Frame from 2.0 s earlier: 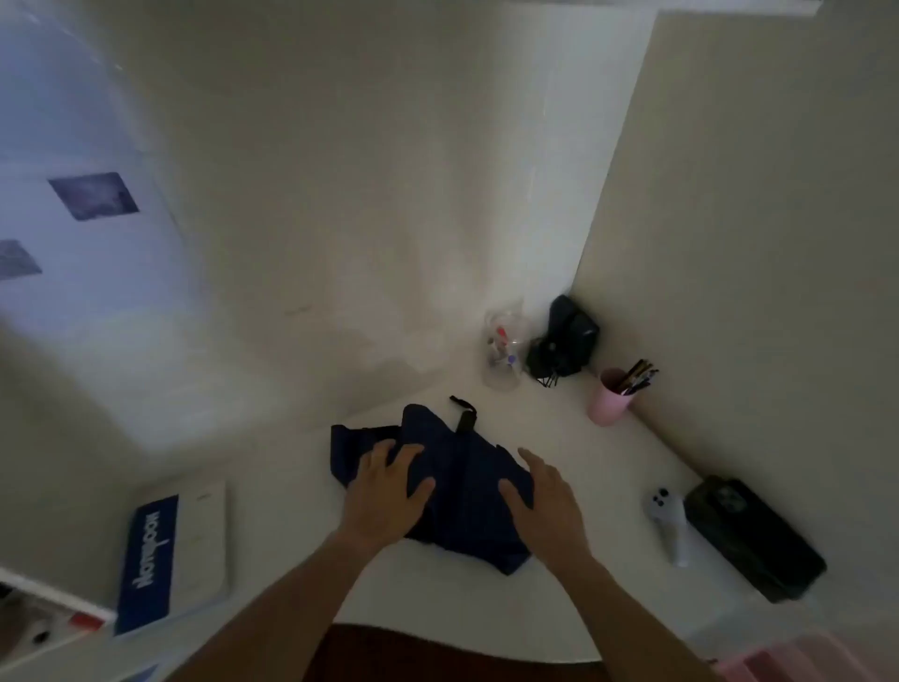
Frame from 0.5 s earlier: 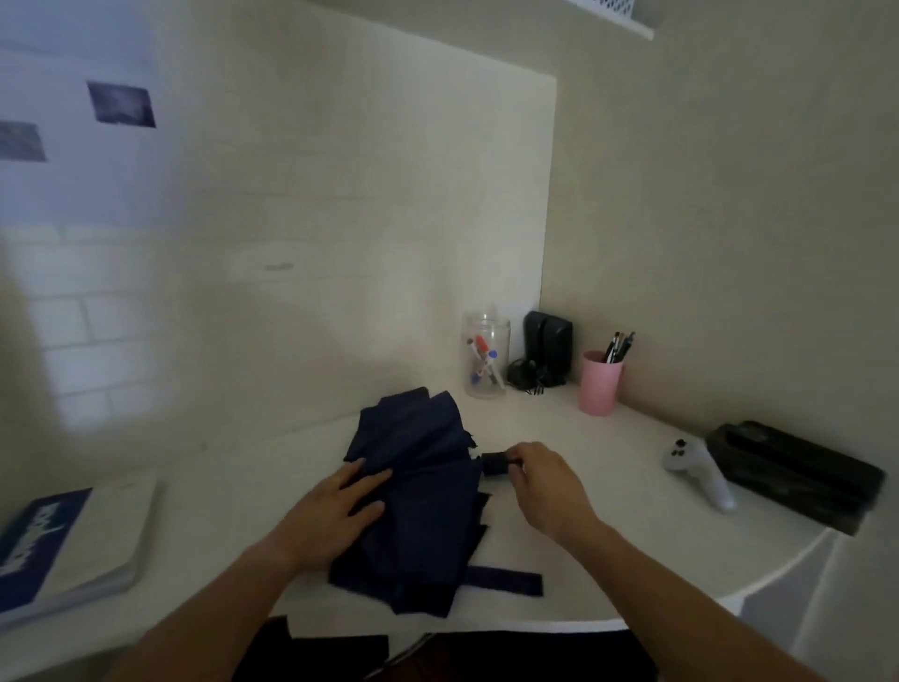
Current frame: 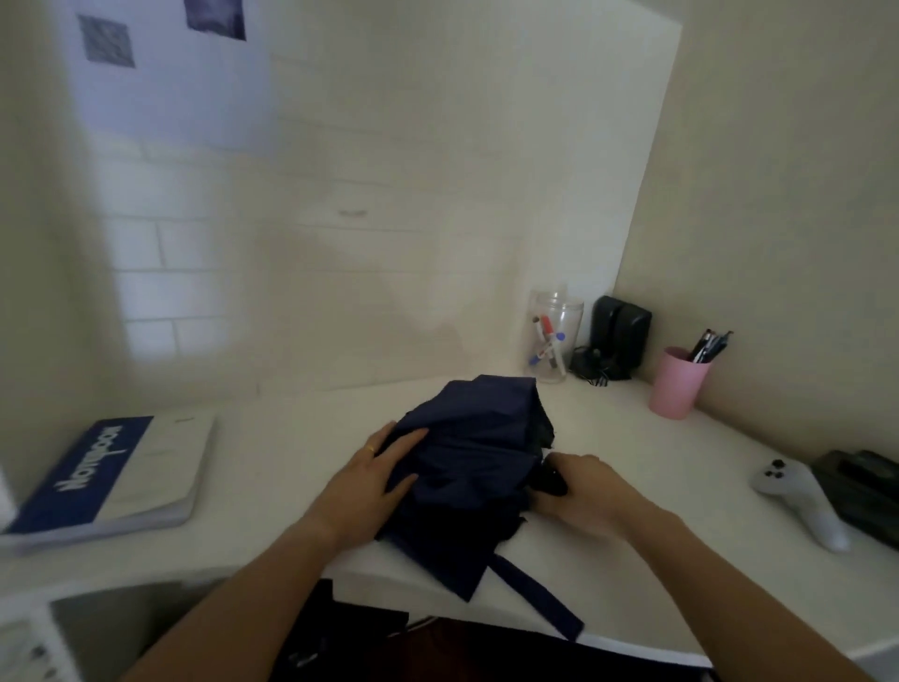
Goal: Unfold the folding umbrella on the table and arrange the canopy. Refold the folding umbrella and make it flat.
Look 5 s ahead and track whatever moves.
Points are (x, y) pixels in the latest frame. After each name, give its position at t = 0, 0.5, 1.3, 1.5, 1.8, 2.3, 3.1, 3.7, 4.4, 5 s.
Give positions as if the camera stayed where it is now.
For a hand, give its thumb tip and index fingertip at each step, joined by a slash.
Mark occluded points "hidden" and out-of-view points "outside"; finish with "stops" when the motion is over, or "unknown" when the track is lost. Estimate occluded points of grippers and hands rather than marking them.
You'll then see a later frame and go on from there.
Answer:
navy blue folding umbrella: (466, 475) (610, 266) (737, 149) (695, 174) (753, 130) (660, 190) (433, 444) (449, 416) (474, 317) (483, 442)
left hand: (415, 475)/(423, 425) (534, 313)/(521, 209) (491, 183)/(467, 137) (490, 112)/(500, 82) outside/(666, 13) (626, 258)/(623, 298) (394, 486)/(403, 506) (339, 500)/(346, 507) (388, 416)/(400, 382) (427, 459)/(410, 431)
right hand: (527, 493)/(546, 490) (600, 368)/(589, 385) (708, 280)/(702, 294) (720, 296)/(711, 290) (712, 290)/(727, 302) (639, 346)/(653, 352) (510, 409)/(506, 374) (429, 445)/(446, 402) (496, 369)/(474, 367) (514, 556)/(505, 554)

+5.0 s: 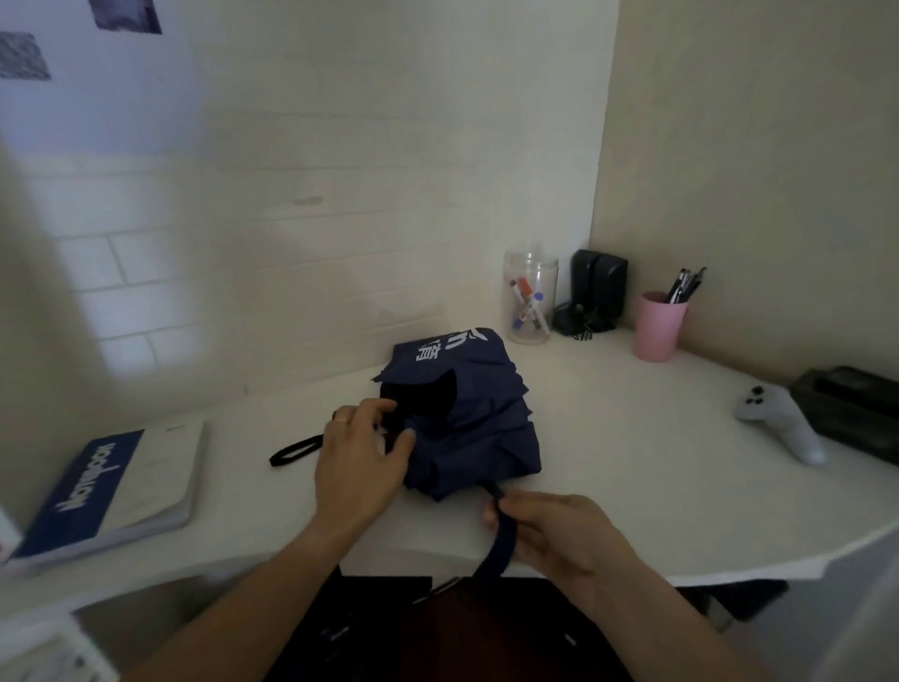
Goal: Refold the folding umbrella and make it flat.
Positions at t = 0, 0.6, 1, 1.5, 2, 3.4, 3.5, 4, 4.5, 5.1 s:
navy blue folding umbrella: (461, 411) (467, 426) (462, 432) (442, 432) (455, 416) (456, 423) (456, 428) (455, 429) (459, 439) (459, 440)
left hand: (410, 435)/(391, 410) (427, 434)/(422, 430) (411, 394)/(406, 392) (396, 347)/(401, 347) (414, 485)/(408, 459) (398, 493)/(410, 441) (408, 524)/(428, 472) (427, 543)/(431, 518) (422, 524)/(446, 494) (418, 441)/(389, 417)
right hand: (501, 514)/(493, 513) (496, 605)/(517, 588) (497, 678)/outside (485, 393)/(493, 384) (473, 479)/(475, 454) (518, 482)/(512, 463) (515, 502)/(501, 474) (535, 525)/(534, 520) (519, 559)/(515, 544) (499, 470)/(518, 465)

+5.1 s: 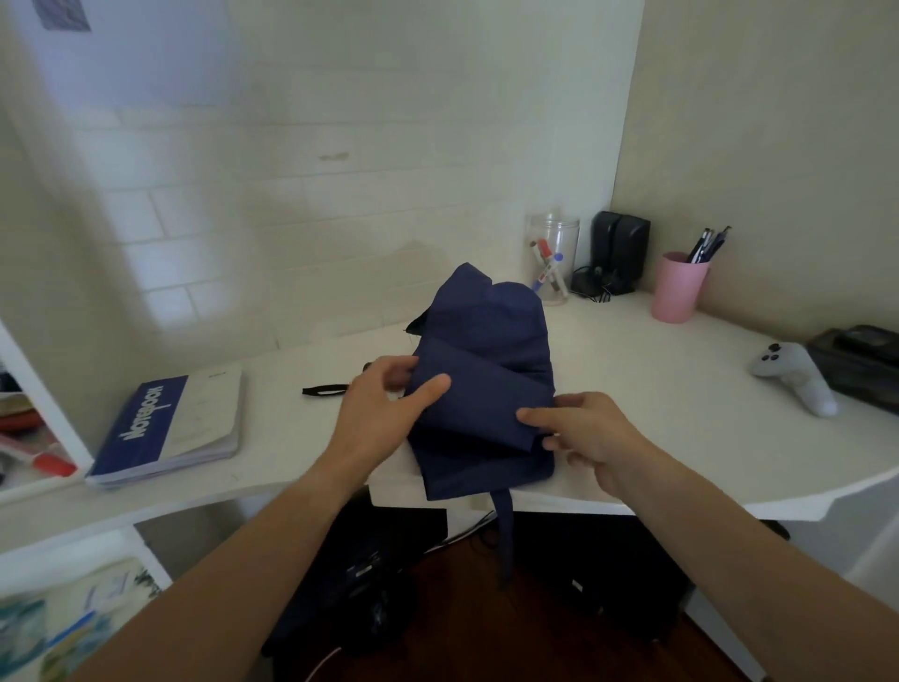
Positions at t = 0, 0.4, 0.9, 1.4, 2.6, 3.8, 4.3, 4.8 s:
navy blue folding umbrella: (482, 380) (478, 380) (478, 377) (473, 380) (478, 395) (483, 396) (475, 396) (476, 407)
left hand: (445, 378)/(416, 359) (448, 413)/(454, 409) (431, 368)/(440, 359) (431, 389)/(451, 386) (455, 457)/(404, 487) (454, 353)/(457, 368) (449, 412)/(462, 415) (442, 434)/(447, 455)
right hand: (520, 407)/(537, 404) (529, 432)/(541, 413) (524, 417)/(522, 421) (534, 453)/(542, 414) (554, 487)/(557, 473) (527, 392)/(552, 340) (537, 452)/(530, 415) (535, 434)/(547, 426)

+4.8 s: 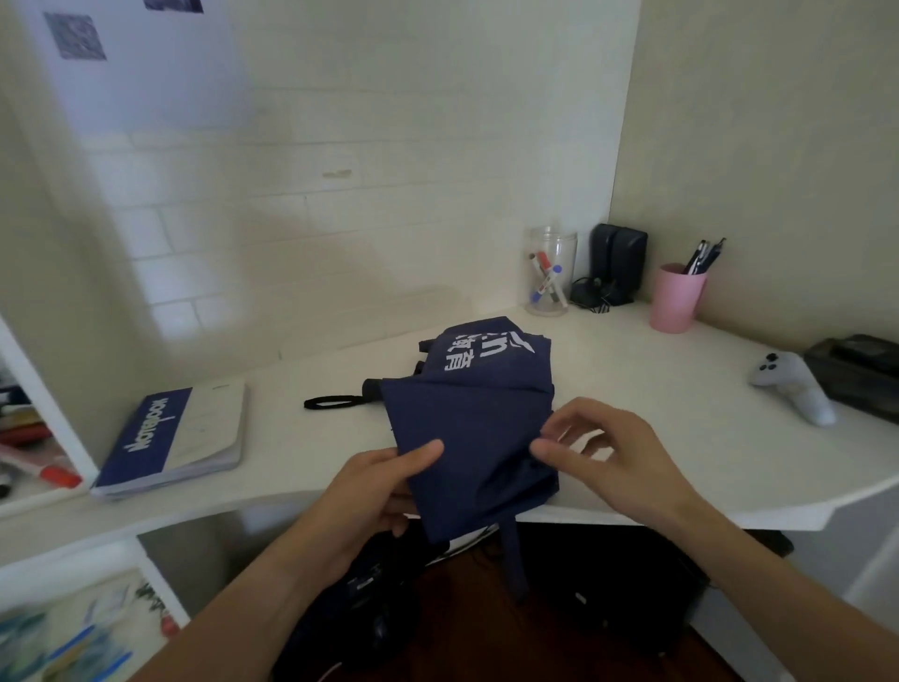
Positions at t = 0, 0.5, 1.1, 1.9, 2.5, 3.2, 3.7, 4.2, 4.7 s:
navy blue folding umbrella: (475, 419) (482, 420) (473, 426) (477, 398) stops
left hand: (442, 446)/(447, 467) (460, 422)/(481, 409) (468, 469)/(466, 464) (453, 457)/(453, 414) (467, 476)/(481, 442) (472, 439)/(468, 444) (449, 363)/(441, 363) (446, 398)/(459, 405) (427, 402)/(444, 395)
right hand: (533, 446)/(545, 438) (530, 460)/(548, 457) (516, 429)/(500, 414) (485, 455)/(477, 404) (511, 331)/(523, 335) (525, 376)/(519, 360) (518, 400)/(539, 377) (524, 386)/(531, 369) (537, 404)/(536, 400)

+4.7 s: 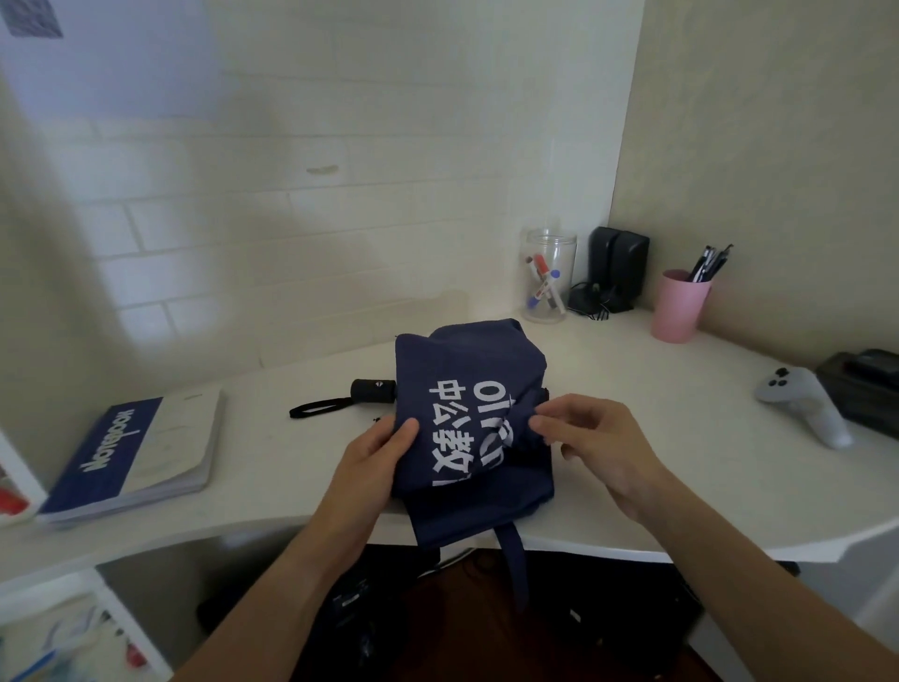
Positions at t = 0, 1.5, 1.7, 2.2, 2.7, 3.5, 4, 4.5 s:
navy blue folding umbrella: (471, 425) (476, 410) (473, 420) (474, 439) stops
left hand: (414, 421)/(433, 413) (418, 501)/(492, 483) (424, 502)/(481, 481) (451, 496)/(397, 420) (424, 522)/(436, 504) (411, 525)/(435, 494) (429, 487)/(441, 462) (451, 522)/(475, 462)
right hand: (534, 424)/(533, 419) (517, 335)/(516, 331) (537, 357)/(523, 351) (547, 504)/(530, 455) (538, 506)/(523, 491) (539, 512)/(528, 500) (491, 505)/(471, 453) (517, 346)/(545, 318)

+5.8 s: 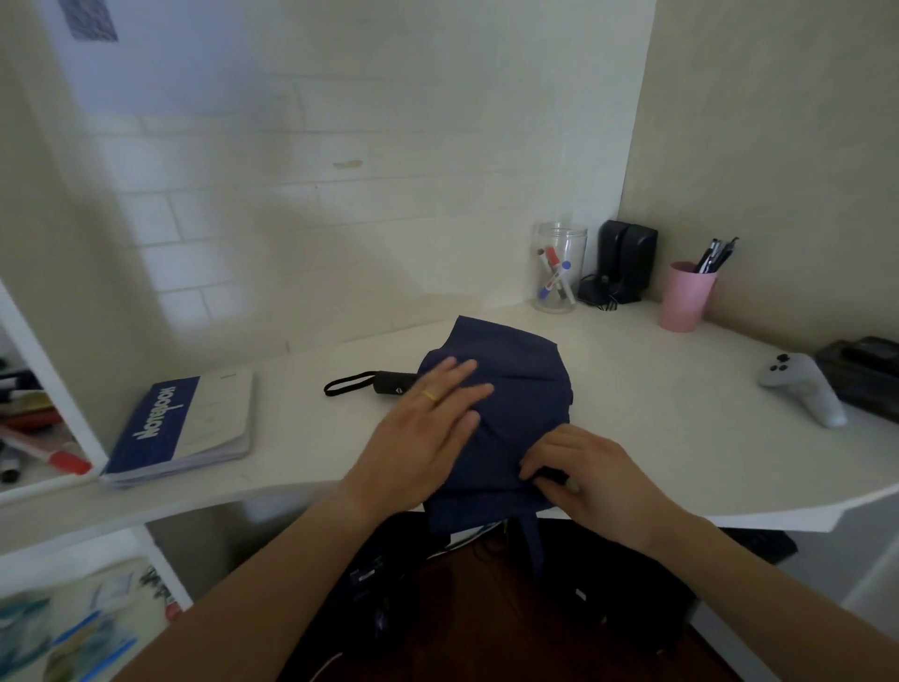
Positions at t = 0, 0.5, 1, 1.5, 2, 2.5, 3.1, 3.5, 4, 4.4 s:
navy blue folding umbrella: (499, 418) (492, 422) (494, 420) (491, 414) (489, 446) (489, 447) (493, 440) (490, 435) (491, 440) (484, 433)
left hand: (470, 412)/(481, 388) (471, 470)/(489, 426) (467, 473)/(487, 428) (466, 470)/(486, 425) (469, 470)/(434, 415) (475, 470)/(467, 467) (485, 461)/(492, 431) (485, 476)/(496, 446) (479, 476)/(495, 449) (478, 466)/(493, 440)
right hand: (537, 485)/(524, 482) (514, 456)/(498, 409) (533, 317)/(559, 318) (529, 336)/(530, 326) (543, 477)/(537, 466) (527, 414)/(521, 406) (502, 414)/(518, 404) (510, 426)/(513, 390) (518, 426)/(519, 403) (527, 419)/(519, 407)

